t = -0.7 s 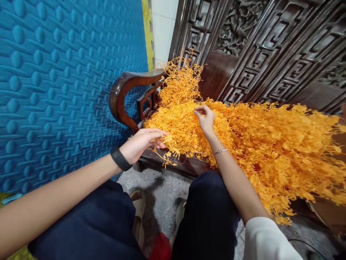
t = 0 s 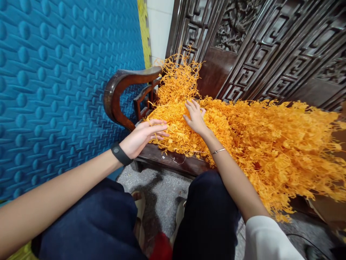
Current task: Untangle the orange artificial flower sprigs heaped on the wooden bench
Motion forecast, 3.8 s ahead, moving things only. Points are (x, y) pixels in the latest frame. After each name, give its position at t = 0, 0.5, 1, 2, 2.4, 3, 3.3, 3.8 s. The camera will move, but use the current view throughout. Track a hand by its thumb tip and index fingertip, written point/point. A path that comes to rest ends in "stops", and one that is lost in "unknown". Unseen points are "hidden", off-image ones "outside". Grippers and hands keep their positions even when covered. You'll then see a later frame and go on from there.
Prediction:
orange artificial flower sprig: (158, 136) (156, 129) (156, 129) (163, 131) (173, 156) (155, 135) (145, 125) (156, 137)
left hand: (168, 127)/(167, 124) (167, 136)/(168, 121) (169, 133)/(160, 126) (171, 125)/(163, 129) (185, 147)/(179, 152) (171, 136)/(170, 129) (168, 132)/(163, 124) (169, 131)/(160, 131)
right hand: (184, 114)/(183, 105) (185, 114)/(181, 107) (164, 129)/(167, 126) (167, 116)/(172, 116) (202, 104)/(207, 103) (189, 110)/(190, 104) (171, 129)/(169, 131) (163, 127)/(169, 130)

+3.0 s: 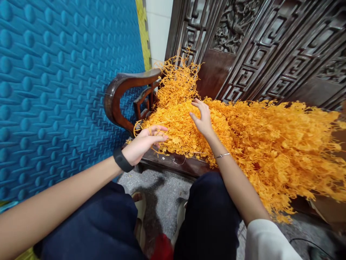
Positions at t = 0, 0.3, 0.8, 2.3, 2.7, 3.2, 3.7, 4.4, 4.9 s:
orange artificial flower sprig: (154, 137) (144, 127) (155, 138) (144, 136) (147, 132) (145, 136) (151, 136) (142, 125) (150, 125)
left hand: (170, 138)/(169, 131) (167, 134)/(162, 126) (168, 133)/(160, 133) (161, 133)/(160, 128) (166, 134)/(163, 127) (160, 123)/(163, 123) (165, 130)/(162, 136) (163, 126)/(159, 134) (161, 117)/(171, 121)
right hand: (188, 111)/(189, 106) (170, 130)/(168, 133) (162, 128)/(168, 132) (190, 124)/(182, 108) (181, 117)/(178, 118) (160, 141)/(159, 132) (173, 125)/(174, 125) (226, 105)/(223, 109) (200, 108)/(205, 100)

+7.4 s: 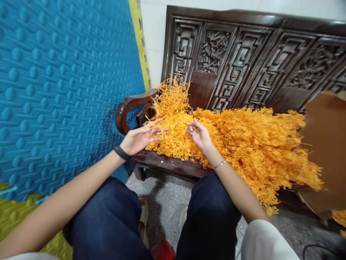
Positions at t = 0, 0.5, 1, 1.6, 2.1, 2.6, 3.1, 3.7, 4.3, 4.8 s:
orange artificial flower sprig: (152, 131) (174, 135) (176, 92) (177, 73) hidden hidden hidden hidden hidden hidden
left hand: (152, 126)/(163, 120) (190, 143)/(184, 140) (183, 97)/(182, 98) (173, 71)/(170, 65) (197, 87)/(191, 86) (208, 161)/(195, 155) (214, 144)/(211, 132) (219, 135)/(220, 131) (214, 136)/(213, 132) (209, 136)/(207, 134)
right hand: (194, 118)/(190, 124) (225, 118)/(218, 120) (227, 118)/(212, 118) (199, 115)/(187, 117) (184, 128)/(179, 132) (208, 133)/(213, 127) (222, 116)/(221, 119) (257, 87)/(251, 98) outside/(342, 8) (208, 104)/(208, 107)

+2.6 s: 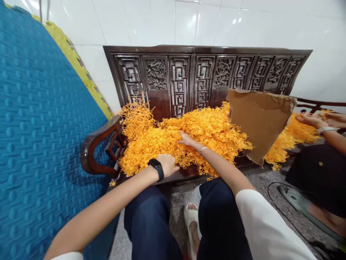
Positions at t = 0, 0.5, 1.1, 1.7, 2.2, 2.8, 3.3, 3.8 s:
left hand: (180, 165)/(171, 164) (183, 148)/(178, 138) (185, 138)/(185, 134) (182, 140)/(181, 137) (179, 141)/(178, 140) (181, 143)/(180, 140) (179, 142)/(178, 140) (181, 131)/(178, 125)
right hand: (177, 139)/(179, 133) (181, 123)/(182, 125) (193, 98)/(193, 105) (210, 53)/(204, 61) (167, 118)/(168, 120) (169, 125)/(167, 123) (179, 130)/(179, 130) (177, 118)/(177, 119)

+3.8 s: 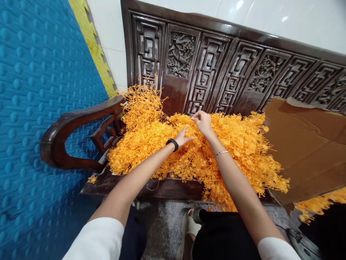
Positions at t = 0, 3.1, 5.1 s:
left hand: (193, 137)/(190, 127) (239, 158)/(252, 119) unknown

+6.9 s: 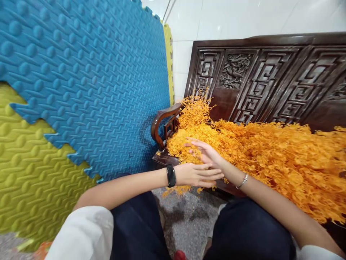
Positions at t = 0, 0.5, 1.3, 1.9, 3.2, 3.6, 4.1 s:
orange artificial flower sprig: (188, 172) (203, 165) (167, 158) (172, 159) (171, 162) (173, 157) (180, 154)
left hand: (204, 180)/(214, 181) (193, 137)/(193, 152) (179, 143)/(179, 143) (181, 146)/(176, 149) (186, 147)/(183, 151) (188, 146)/(184, 150) (193, 143)/(188, 147)
right hand: (191, 144)/(187, 141) (209, 136)/(204, 134) (189, 143)/(193, 134) (186, 146)/(189, 146) (194, 123)/(195, 121) (195, 129)/(194, 128) (195, 129)/(192, 134)

